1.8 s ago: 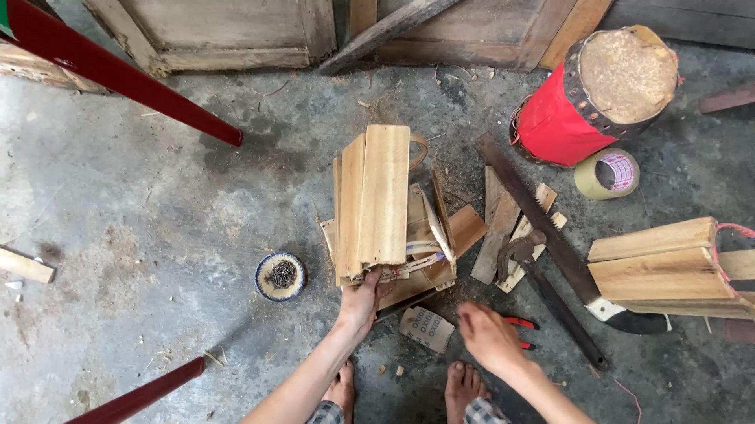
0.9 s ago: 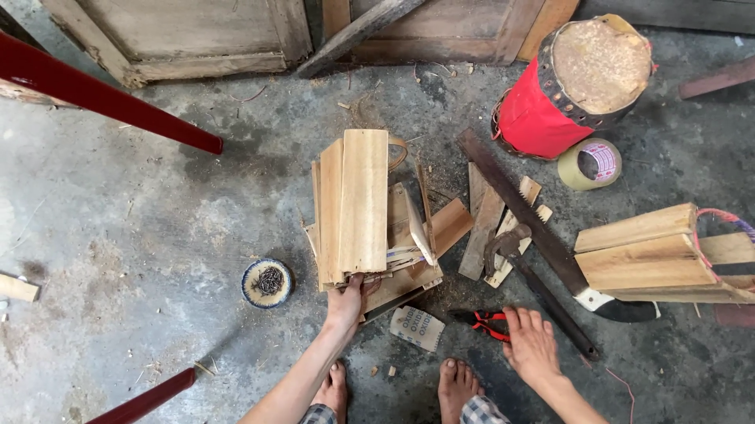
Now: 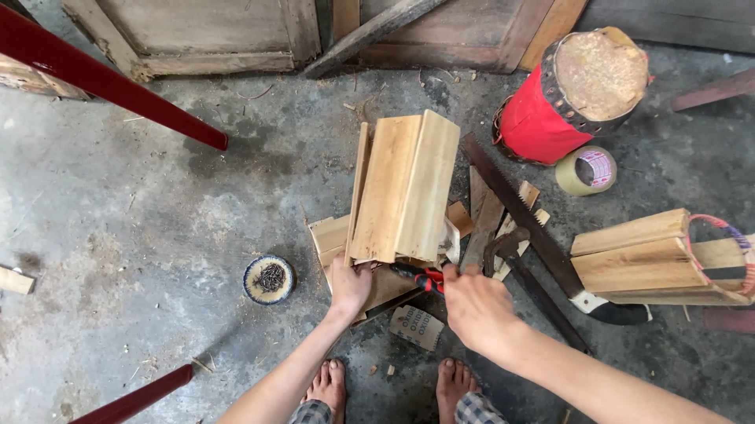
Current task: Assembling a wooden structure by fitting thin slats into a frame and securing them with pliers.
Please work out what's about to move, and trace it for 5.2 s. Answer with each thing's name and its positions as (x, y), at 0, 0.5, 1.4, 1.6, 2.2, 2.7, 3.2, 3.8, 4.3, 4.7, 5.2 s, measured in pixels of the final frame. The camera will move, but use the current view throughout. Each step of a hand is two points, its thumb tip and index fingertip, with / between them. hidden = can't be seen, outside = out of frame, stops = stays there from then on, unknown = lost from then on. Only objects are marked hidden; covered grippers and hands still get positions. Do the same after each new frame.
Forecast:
wooden slat assembly on hoop frame: (400, 194) (395, 184) (398, 198) (398, 199) (402, 203) stops
red-handled pliers: (422, 279) (406, 279) (415, 277) (417, 277) (416, 286) (413, 287) (410, 291) (411, 295) stops
right hand: (463, 295)/(460, 277) (436, 275)/(454, 254) (430, 279)/(447, 272) (434, 278)/(449, 272) (418, 298)/(441, 306) (405, 305)/(429, 318) (405, 307)/(427, 317) (410, 312)/(438, 334) (412, 312)/(434, 322) (408, 290)/(396, 319) (415, 287)/(397, 313)

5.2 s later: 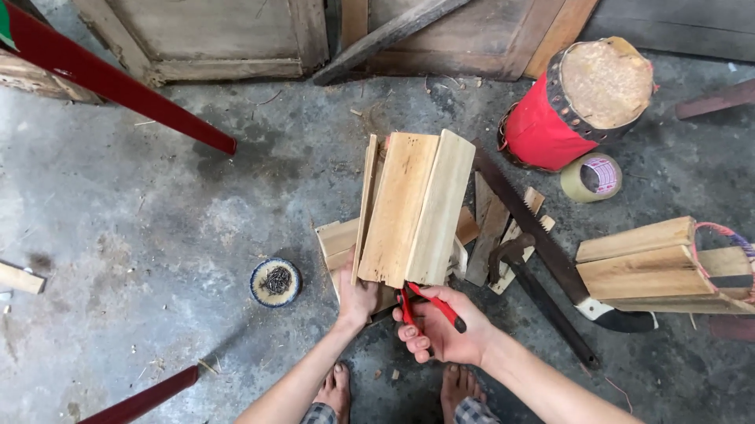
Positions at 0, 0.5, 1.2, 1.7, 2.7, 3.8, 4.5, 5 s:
wooden slat assembly on hoop frame: (410, 212) (407, 213) (373, 207) (367, 208) (365, 209) (389, 192) (371, 208) (364, 218)
red-handled pliers: (415, 300) (418, 310) (535, 331) (537, 335) (544, 362) stops
left hand: (370, 277)/(363, 240) (371, 274)/(368, 247) (356, 273)/(349, 259) (359, 272)/(353, 264) (361, 270)/(356, 258) (355, 272)/(360, 266) (358, 276)/(350, 259) (361, 277)/(356, 267)
right hand: (422, 290)/(404, 316) (424, 302)/(410, 330) (541, 353)/(530, 341) (547, 363)/(547, 326) (477, 308)/(481, 306) (255, 271)/(245, 271) (402, 282)/(396, 275) (397, 296)/(403, 274)

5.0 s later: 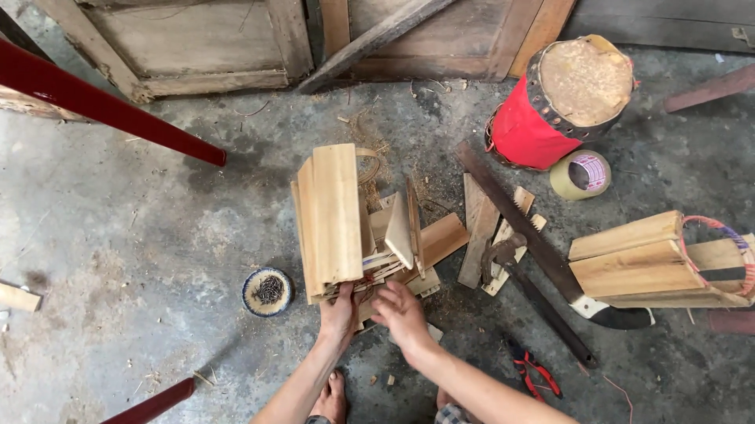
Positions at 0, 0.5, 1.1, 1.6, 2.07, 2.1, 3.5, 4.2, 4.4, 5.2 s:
right hand: (379, 304)/(386, 281) (376, 294)/(374, 289) (382, 291)/(382, 289) (380, 291)/(380, 290) (380, 290)/(378, 293) (380, 290)/(379, 293) (386, 282)/(390, 287) stops

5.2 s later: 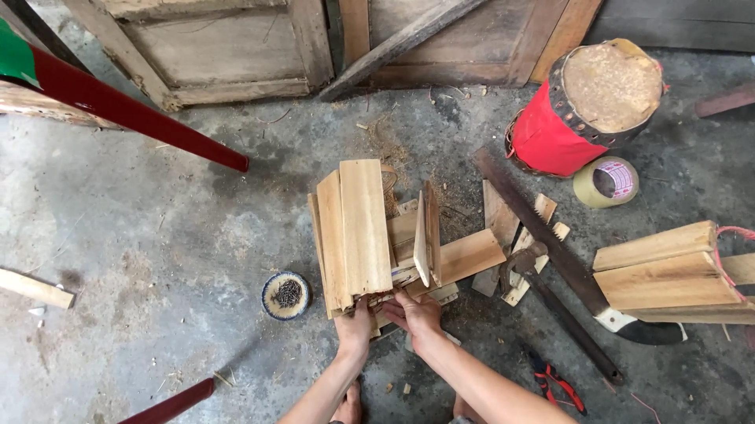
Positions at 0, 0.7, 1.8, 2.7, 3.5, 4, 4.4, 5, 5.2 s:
reddish-brown wooden slat: (466, 256) (466, 256) (466, 256) (466, 256) (466, 256) (466, 256) (472, 247) (466, 238) (466, 232)
left hand: (363, 302)/(348, 288) (369, 314)/(372, 308) (371, 311)/(352, 299) (381, 305)/(360, 264) (373, 314)/(373, 298) (369, 318)/(365, 324) (373, 305)/(379, 276) (374, 308)/(377, 280) (380, 298)/(380, 279)
right hand: (399, 294)/(406, 299) (398, 293)/(398, 295) (398, 294)/(396, 298) (398, 293)/(396, 297) (399, 293)/(400, 293) (440, 302)/(438, 291) (486, 259)/(483, 258) (477, 243)/(478, 250) (478, 236)/(475, 235)

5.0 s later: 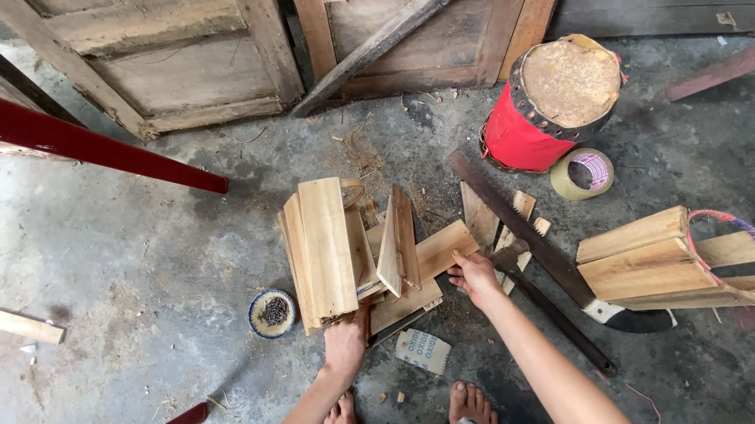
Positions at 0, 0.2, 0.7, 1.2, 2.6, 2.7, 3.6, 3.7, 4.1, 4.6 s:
left hand: (357, 326)/(359, 297) (361, 315)/(361, 296) (355, 317)/(359, 302) (363, 321)/(366, 299) (357, 324)/(356, 323) (355, 328)/(354, 328) (365, 317)/(362, 310) (365, 321)/(363, 309) (355, 335)/(359, 341) (360, 329)/(362, 335)
right hand: (456, 253)/(457, 260) (454, 247)/(452, 246) (475, 228)/(481, 202) (355, 195)/(352, 179) (363, 195)/(351, 194) (360, 193)/(353, 197) (361, 195)/(359, 199) (362, 195)/(358, 198) (361, 196)/(358, 198) (362, 196)/(353, 191)

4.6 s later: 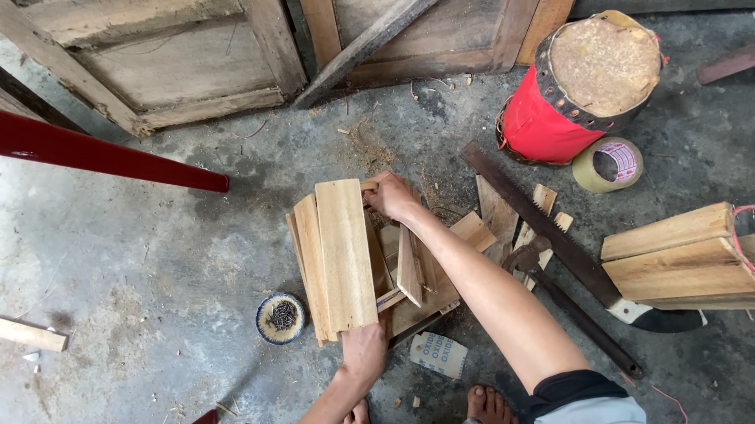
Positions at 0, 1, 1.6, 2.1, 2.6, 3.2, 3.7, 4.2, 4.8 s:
left hand: (372, 333)/(374, 339) (375, 335)/(375, 345) (373, 330)/(375, 331) (355, 353)/(345, 357) (348, 334)/(331, 306) (347, 328)/(336, 320) (347, 327)/(336, 313) (344, 327)/(341, 324) (348, 354)/(337, 351)
right hand: (370, 195)/(361, 189) (391, 199)/(387, 167) (409, 318)/(395, 298) (395, 313)/(395, 316) (397, 310)/(390, 308) (401, 312)/(390, 298) (398, 314)/(389, 297) stops

